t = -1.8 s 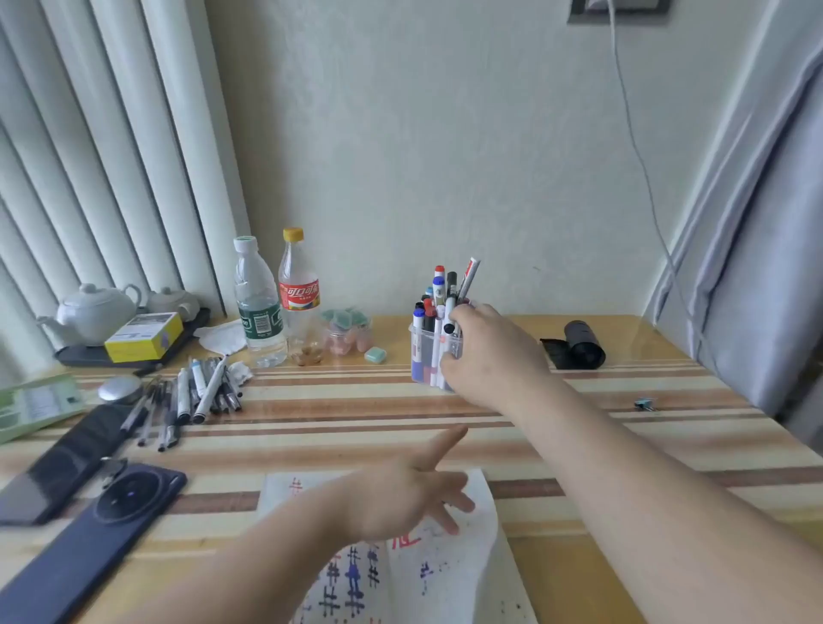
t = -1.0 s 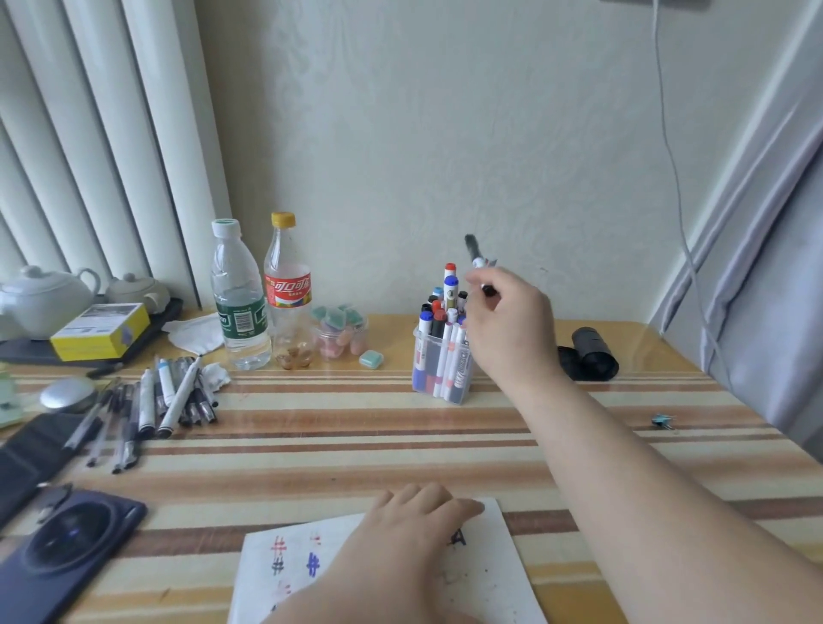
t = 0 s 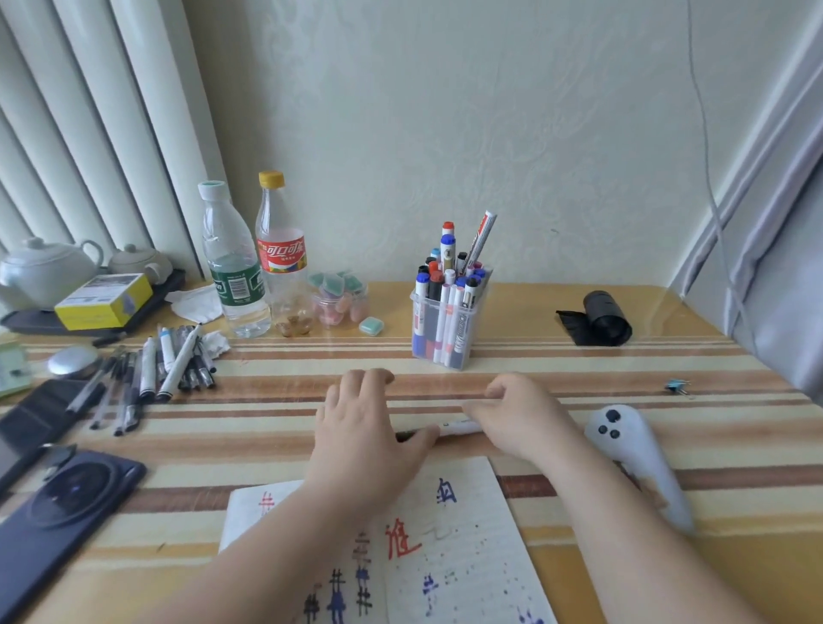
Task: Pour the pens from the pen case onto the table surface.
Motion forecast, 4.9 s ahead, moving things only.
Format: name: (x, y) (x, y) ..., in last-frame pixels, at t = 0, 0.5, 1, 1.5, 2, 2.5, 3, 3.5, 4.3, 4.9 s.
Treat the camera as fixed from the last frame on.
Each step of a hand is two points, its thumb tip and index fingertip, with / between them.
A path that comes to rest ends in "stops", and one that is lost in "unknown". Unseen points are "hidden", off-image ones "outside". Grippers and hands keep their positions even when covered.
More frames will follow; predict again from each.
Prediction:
clear plastic pen case: (444, 329) (442, 328) (402, 344) (369, 370) (358, 366) (340, 359) (354, 367) (328, 360) (333, 354) (374, 366)
white marker with black cap and black band: (444, 430) (427, 457) stops
white marker with red cap: hidden hidden hidden hidden (452, 349) (436, 423) (422, 446) stops
black-capped marker with pink label: hidden hidden hidden hidden hidden hidden hidden (464, 335) (410, 407) (394, 419)
blue-capped marker with gold label: hidden hidden hidden hidden hidden hidden hidden (462, 360) (426, 419) (415, 434)
bunch of assorted markers: (446, 292) (446, 286) (421, 307) (413, 372) (396, 369) (376, 355) (390, 369) (366, 355) (370, 353) (396, 367)
left hand: (436, 416)/(392, 365) (429, 374)/(393, 321) (429, 367)/(368, 301) (366, 408)/(395, 337) (345, 413)/(371, 332) (330, 404)/(340, 317) (349, 410)/(368, 330) (326, 400)/(333, 319) (338, 395)/(332, 311) (387, 369)/(332, 323)
right hand: (468, 398)/(482, 394) (420, 300)/(497, 245) (389, 330)/(445, 293) (454, 334)/(455, 327) (461, 342)/(456, 353) (451, 426)/(452, 416) (436, 371)/(432, 346) (505, 349)/(517, 348) (455, 414)/(426, 402) (422, 363)/(438, 329)

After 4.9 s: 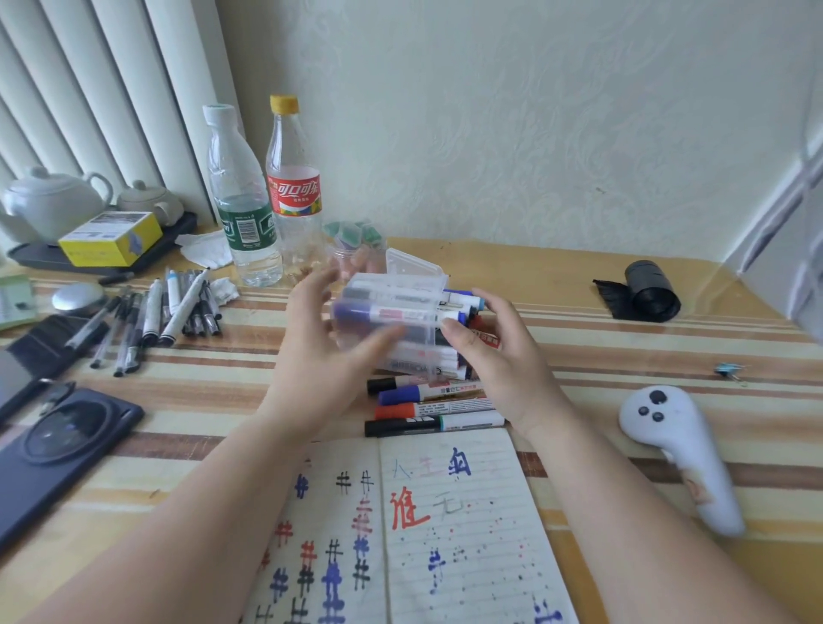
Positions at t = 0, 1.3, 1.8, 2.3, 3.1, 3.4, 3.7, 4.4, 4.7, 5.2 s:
clear plastic pen case: (390, 322) (448, 313) (419, 302) (376, 291) (282, 282) (274, 283) (301, 261) (300, 253) (330, 250) (344, 247)
white marker with blue cap and blue end: (399, 314) (453, 332) (424, 336) (442, 397) (338, 538) stops
black-capped whiteboard marker: hidden (464, 307) (462, 337) (495, 416) (489, 610) stops
white marker with blue cap and black end: hidden hidden hidden (477, 334) (456, 366) (459, 378) stops
bunch of assorted markers: (414, 324) (457, 323) (441, 327) (451, 355) (429, 392) (429, 402) stops
left hand: (403, 326)/(345, 271) (430, 310)/(395, 266) (404, 294)/(409, 294) (362, 299)/(364, 280) (262, 282)/(279, 279) (236, 277)/(266, 265) (256, 254)/(286, 274) (261, 261)/(278, 279) (284, 252)/(278, 261) (285, 248)/(299, 247)
right hand: (443, 322)/(463, 287) (505, 296)/(475, 305) (490, 307)/(473, 310) (500, 313)/(479, 323) (463, 345)/(458, 332) (464, 349)/(454, 337) (461, 347)/(450, 334) (473, 335)/(453, 330) (476, 326)/(459, 322) (490, 322)/(464, 315)

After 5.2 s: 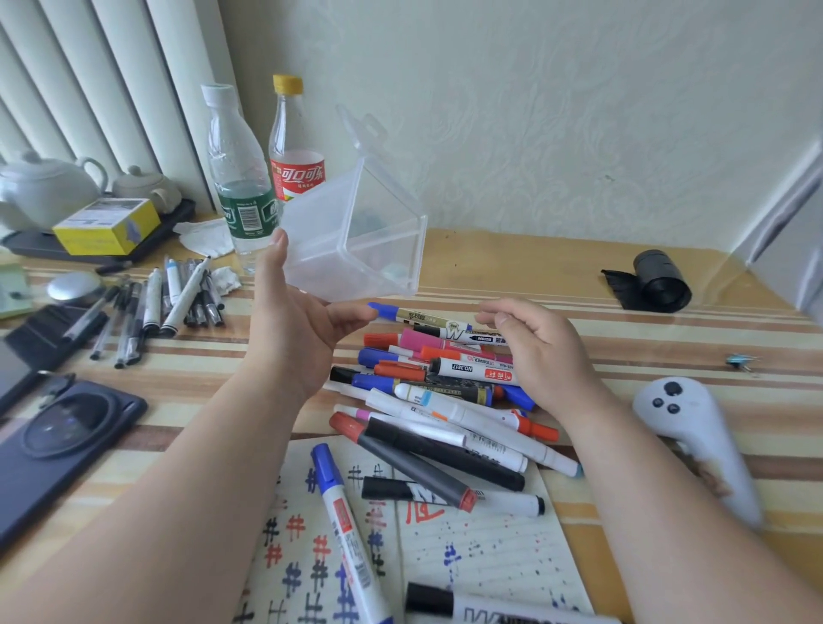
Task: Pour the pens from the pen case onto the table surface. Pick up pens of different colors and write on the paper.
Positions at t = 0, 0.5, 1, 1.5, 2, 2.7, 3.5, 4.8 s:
clear plastic pen case: (351, 234) (358, 220) (383, 226) (461, 259) (459, 268) stops
open lined notebook: (397, 534) (397, 534) (397, 534) (397, 534) (397, 534) (397, 534) (397, 534) (404, 564)
white marker with blue cap and blue end: (351, 534) (351, 534) (351, 534) (351, 534) (351, 534) (358, 557) (463, 501) (400, 343)
black-capped whiteboard marker: (508, 610) (508, 610) (508, 610) (508, 610) (508, 610) (591, 382) hidden (591, 389)
white marker with blue cap and black end: (473, 371) (473, 371) (473, 371) (473, 371) (473, 371) (473, 371) (474, 370) (469, 467)
bunch of assorted markers: (440, 399) (440, 399) (440, 399) (440, 399) (440, 399) (440, 399) (440, 399) (421, 397)
left hand: (292, 235)/(305, 235) (303, 234)/(355, 233) (327, 221)/(354, 230) (296, 255)/(322, 277) (297, 240)/(305, 270) (347, 577)/(388, 556) (456, 516)/(472, 501) (419, 475)/(351, 448)
right hand: (502, 312)/(475, 305) (668, 255)/(566, 241) (421, 291)/(425, 280) (477, 243)/(485, 255) (493, 353)/(510, 347) (616, 430)/(623, 430) (510, 381)/(484, 367) (461, 536)/(482, 492)

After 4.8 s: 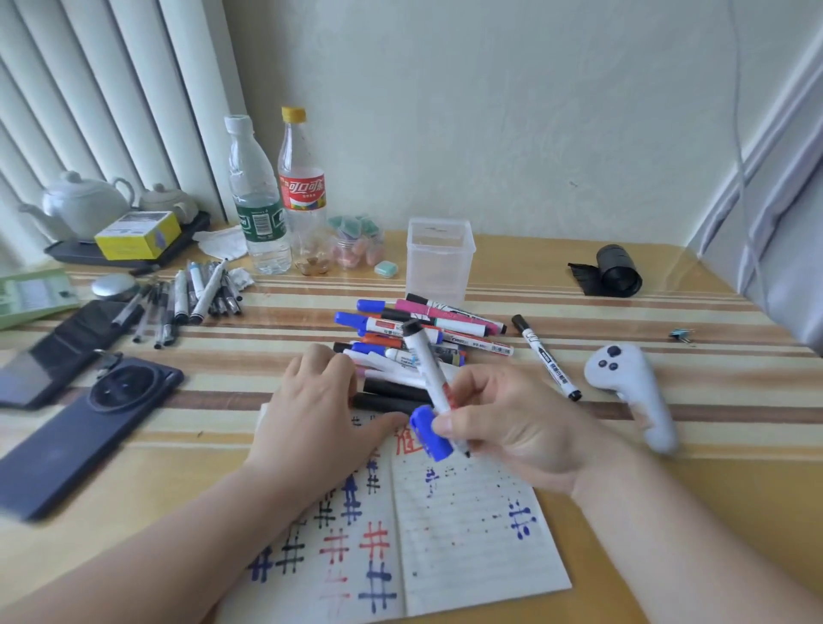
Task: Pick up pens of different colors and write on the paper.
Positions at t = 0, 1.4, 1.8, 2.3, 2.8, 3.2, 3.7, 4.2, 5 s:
open lined notebook: (396, 495) (381, 548) (385, 522) stops
white marker with blue cap and black end: (435, 386) (446, 386) (455, 353) (445, 353) (425, 392) (403, 443) (407, 431) (511, 393) (500, 397)
blue marker cap: (431, 434) (449, 403) (453, 387) (433, 392) (357, 332) (360, 347) (371, 357) (368, 372) hidden
left hand: (406, 417)/(351, 398) (428, 459)/(369, 436) (419, 415)/(348, 406) (435, 425)/(423, 358) (384, 350)/(374, 321) (354, 325)/(377, 341) (381, 339)/(395, 355) (382, 373)/(397, 378) (439, 549)/(427, 428)
right hand: (431, 438)/(448, 412) (449, 404)/(464, 400) (450, 386)/(468, 382) (431, 398)/(453, 386) (421, 417)/(433, 435) (408, 469)/(422, 479) (400, 452)/(434, 471) (465, 414)/(494, 405) (469, 414)/(457, 426)

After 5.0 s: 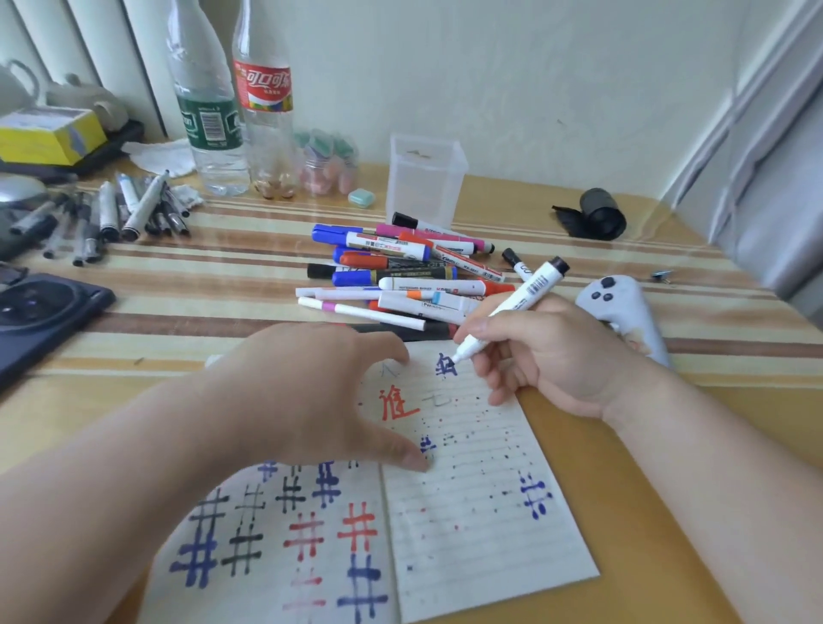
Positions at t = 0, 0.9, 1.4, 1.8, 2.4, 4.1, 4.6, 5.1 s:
white marker with blue cap and black end: (509, 309) (521, 324) (521, 329) (518, 331) (518, 330) (521, 329) (524, 333) (518, 338)
left hand: (442, 472)/(419, 353) (440, 460)/(457, 360) (453, 477)/(453, 348) (462, 461)/(455, 350) (466, 455)/(454, 346) (464, 458)/(458, 345) (432, 457)/(437, 370) (440, 453)/(448, 360)
right hand: (471, 332)/(456, 346) (477, 349)/(489, 355) (477, 355)/(485, 356) (475, 358)/(482, 363) (472, 359)/(481, 362) (477, 357)/(496, 362) (475, 363)/(494, 367) (475, 366)/(482, 369)

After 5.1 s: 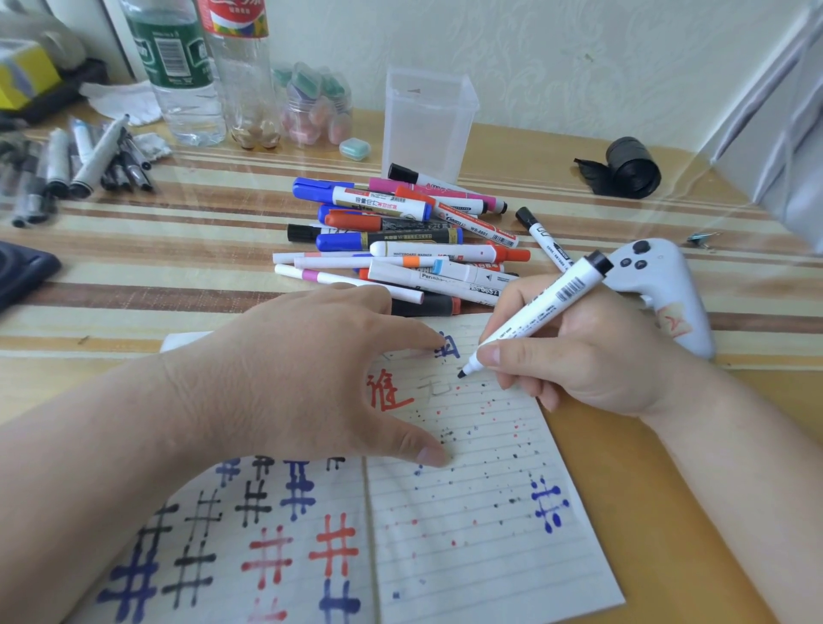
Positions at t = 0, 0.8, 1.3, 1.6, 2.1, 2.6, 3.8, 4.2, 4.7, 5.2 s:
white marker with blue cap and black end: (535, 315) (544, 311) (538, 330) (540, 314) (557, 294) (545, 274) (498, 310) (437, 252) (443, 296) (461, 225)
blue marker cap: hidden hidden hidden hidden (375, 286) (401, 272) (421, 325) (380, 217) (473, 247) (492, 157)
left hand: (438, 450)/(450, 338) (467, 465)/(462, 325) (464, 457)/(470, 321) (465, 451)/(470, 310) (366, 316)/(421, 276) (389, 246)/(432, 268) (452, 331)/(453, 328) (431, 258)/(435, 254) (472, 296)/(445, 295) (459, 287)/(396, 227)
right hand: (482, 349)/(490, 351) (485, 348)/(503, 350) (482, 370)/(499, 366) (495, 361)/(521, 351) (490, 333)/(491, 318) (547, 269)/(497, 261) (505, 266)/(520, 323) (489, 276)/(466, 295) (477, 289)/(504, 190) (470, 218)/(500, 106)

